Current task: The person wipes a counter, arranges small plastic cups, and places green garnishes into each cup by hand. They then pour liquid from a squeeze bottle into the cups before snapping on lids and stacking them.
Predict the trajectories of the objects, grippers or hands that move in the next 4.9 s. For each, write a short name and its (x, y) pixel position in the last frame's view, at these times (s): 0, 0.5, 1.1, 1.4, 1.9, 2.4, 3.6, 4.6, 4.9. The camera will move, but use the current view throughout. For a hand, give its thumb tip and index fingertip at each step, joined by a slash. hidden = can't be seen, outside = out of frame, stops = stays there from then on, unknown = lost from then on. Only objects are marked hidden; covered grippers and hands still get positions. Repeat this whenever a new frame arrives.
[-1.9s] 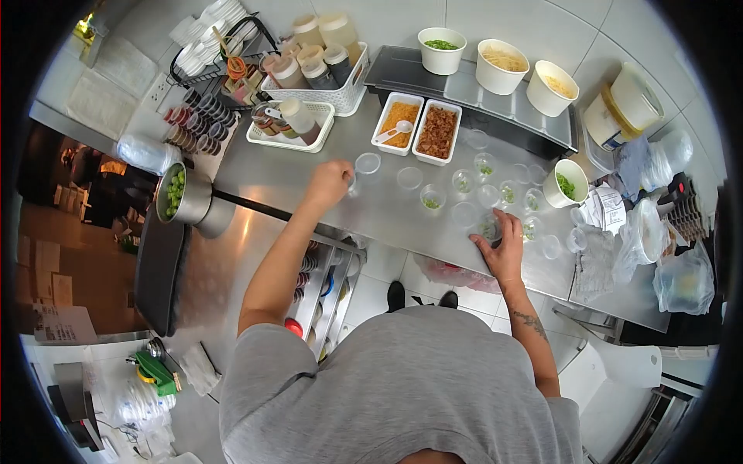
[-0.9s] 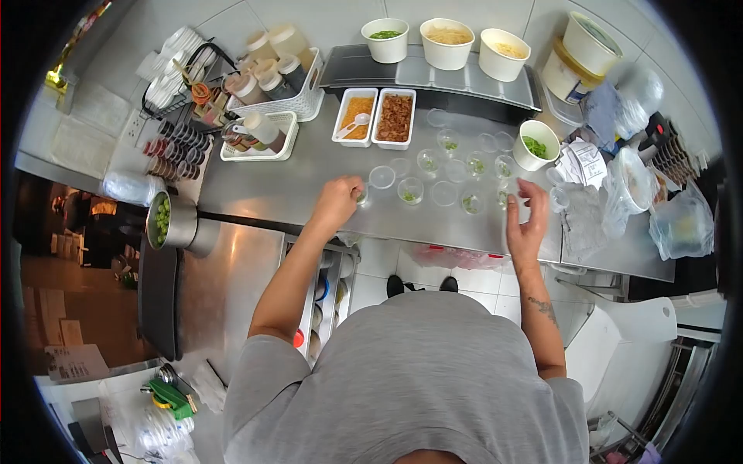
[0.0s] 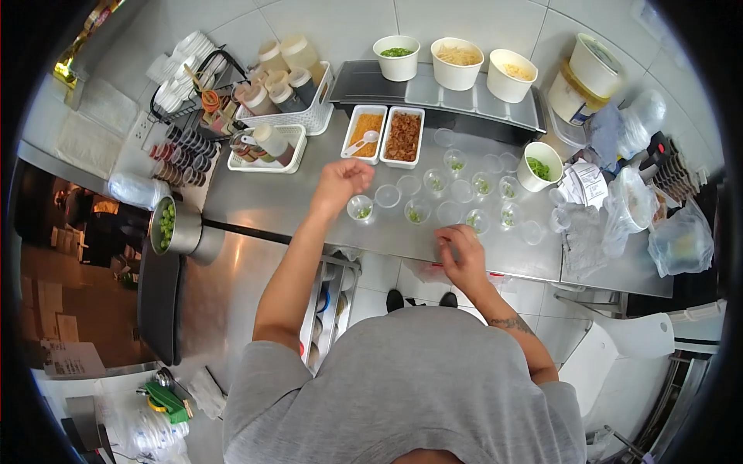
left hand: (365, 178)/(371, 174) (388, 38)/(394, 36) (417, 63)/(418, 62) (439, 136)/(440, 135) (438, 154)/(439, 150) (448, 147)/(448, 144) (427, 99)/(427, 97) (375, 76)/(370, 75) (363, 36)/(364, 39)
right hand: (444, 242)/(440, 233) (478, 259)/(477, 252) (474, 177)/(477, 165) (455, 164)/(460, 149) (496, 177)/(499, 165) (563, 210)/(565, 202) (490, 102)/(493, 101) (439, 74)/(434, 66) (431, 171)/(427, 162)

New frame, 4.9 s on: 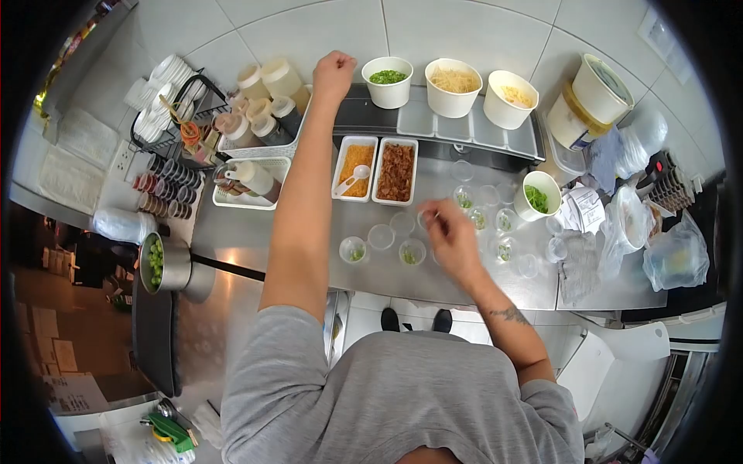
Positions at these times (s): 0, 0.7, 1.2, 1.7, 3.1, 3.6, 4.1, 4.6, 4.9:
small clear plastic cup: (354, 251) (354, 251) (354, 251) (372, 267) (329, 240) stops
small clear plastic cup: hidden hidden hidden hidden (456, 292) (482, 288) (469, 258) (413, 255) (384, 263)
left hand: (350, 61)/(351, 63) (353, 81)/(348, 81) (355, 243)/(351, 236) (362, 276)/(360, 270) (371, 95)/(372, 95) (392, 75)/(394, 75) (394, 61)/(397, 61) (404, 255)/(414, 252) (375, 267)/(381, 263)
right hand: (428, 219)/(423, 210) (399, 272)/(397, 267) (390, 277)/(390, 263) (365, 280)/(368, 252) (448, 307)/(463, 278) (472, 305)/(495, 279) (460, 275)/(481, 246) (408, 275)/(418, 241) (382, 282)/(387, 249)

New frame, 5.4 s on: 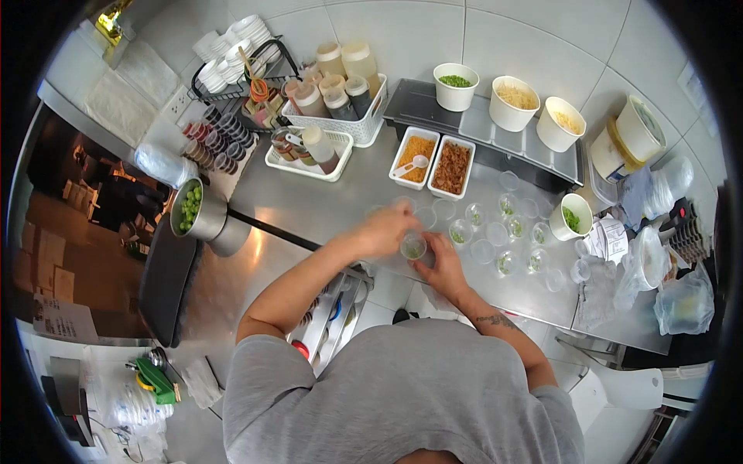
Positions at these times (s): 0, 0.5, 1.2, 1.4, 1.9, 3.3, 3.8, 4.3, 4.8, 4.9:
large squeeze bottle of yellow sauce: (360, 63) (359, 66) (343, 25) (312, 57) (298, 266) (250, 270) (305, 268) (356, 299) stops
left hand: (403, 226)/(414, 222) (381, 60)/(342, 45) (340, 1)/outside outside (235, 239)/(224, 223) (252, 258)/(198, 258) (320, 286)/(297, 247) (372, 305)/(374, 281) stops

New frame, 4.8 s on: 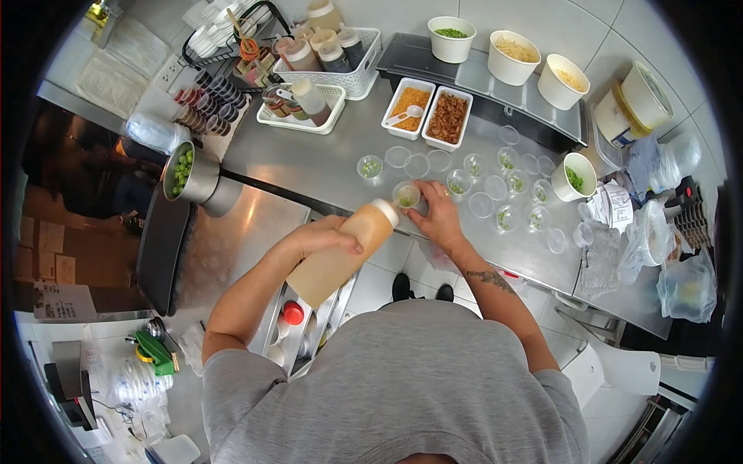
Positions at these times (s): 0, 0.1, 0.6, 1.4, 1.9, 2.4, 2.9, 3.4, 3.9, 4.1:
large squeeze bottle of yellow sauce: (342, 253) (343, 253) (347, 256) (350, 260) (351, 261) (357, 248) (339, 240) (329, 237) stops
left hand: (358, 250)/(366, 239) (357, 253)/(367, 238) (359, 254)/(368, 244) (362, 255)/(369, 251) (363, 257)/(370, 248) (365, 256)/(369, 225) (346, 237)/(352, 219) (339, 224)/(345, 223) stops
right hand: (407, 210)/(415, 183) (407, 210)/(415, 183) (407, 211)/(414, 182) (406, 211)/(414, 183) (406, 210)/(414, 182) (405, 210)/(416, 180) (405, 208)/(416, 180) (407, 206)/(418, 176) (409, 208)/(418, 178) (427, 212)/(437, 183)

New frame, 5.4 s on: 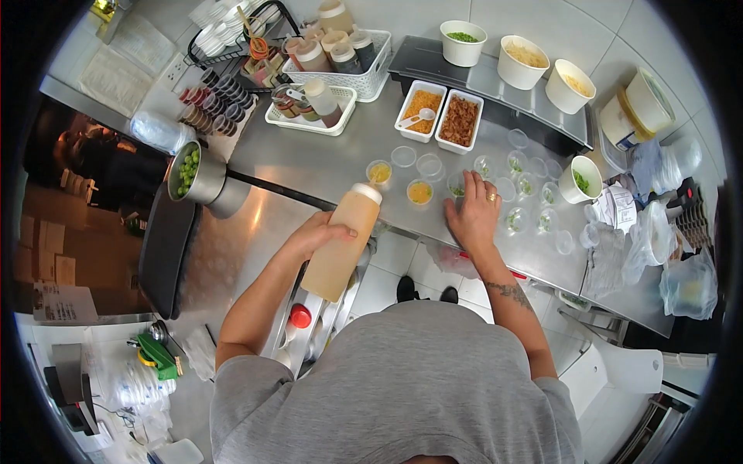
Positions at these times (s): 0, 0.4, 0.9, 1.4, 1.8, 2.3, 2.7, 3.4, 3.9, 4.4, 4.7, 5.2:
large squeeze bottle of yellow sauce: (341, 244) (339, 241) (378, 259) (422, 290) (416, 288) (413, 281) (413, 280) (415, 280) (424, 275) (438, 281) stops
small clear plastic cup: (459, 187) (452, 198) (459, 217) (458, 218) (457, 217) (458, 213) (458, 213) stops
small clear plastic cup: (515, 220) (515, 220) (515, 220) (515, 220) (515, 220) (515, 220) (515, 220) (517, 226) (519, 232) (523, 228) (538, 228) (565, 233)
left hand: (352, 234)/(357, 226) (349, 236)/(357, 223) (386, 264)/(385, 231) (435, 292)/(429, 262) (433, 276)/(429, 270) (430, 268)/(428, 263) (428, 269)/(426, 264) (431, 272)/(429, 261) (433, 283)/(434, 253) (452, 285)/(451, 264) (458, 273)/(456, 262) (458, 270)/(454, 261)
right hand: (452, 201)/(468, 172) (444, 208)/(463, 183) (452, 228)/(467, 198) (456, 229)/(462, 198) (455, 228)/(460, 198) (457, 227)/(464, 194) (456, 225)/(464, 192) (506, 239)/(514, 205) (503, 242)/(512, 212) (490, 239)/(503, 205) (490, 237)/(505, 203) (510, 231)/(515, 196)

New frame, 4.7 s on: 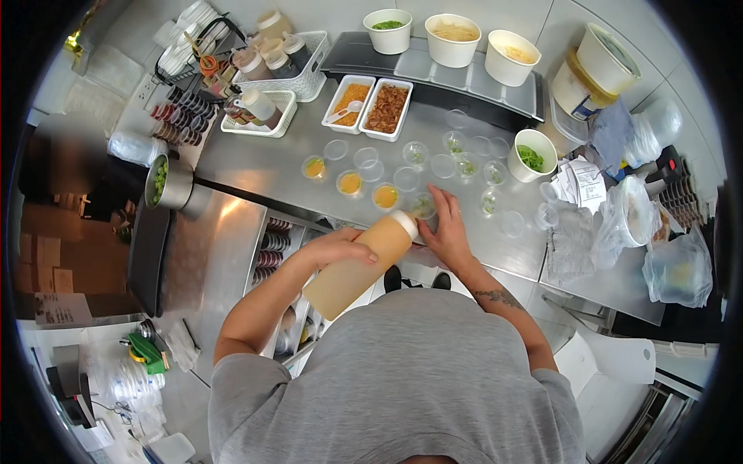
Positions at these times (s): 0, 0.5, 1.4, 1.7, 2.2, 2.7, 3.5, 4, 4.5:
large squeeze bottle of yellow sauce: (360, 266) (361, 264) (361, 267) (361, 268) (361, 268) (360, 264) (366, 255) (374, 271) (377, 268)
small clear plastic cup: (416, 154) (416, 154) (417, 141) (448, 174) (443, 233) (432, 224) (429, 213) (435, 216) (440, 212)
right hand: (422, 222)/(431, 186) (440, 214)/(440, 178) (421, 154)/(423, 125) (452, 195)/(460, 161) (449, 248)/(450, 218) (436, 238)/(441, 209) (432, 227)/(437, 198) (439, 230)/(444, 201) (444, 228)/(450, 198)

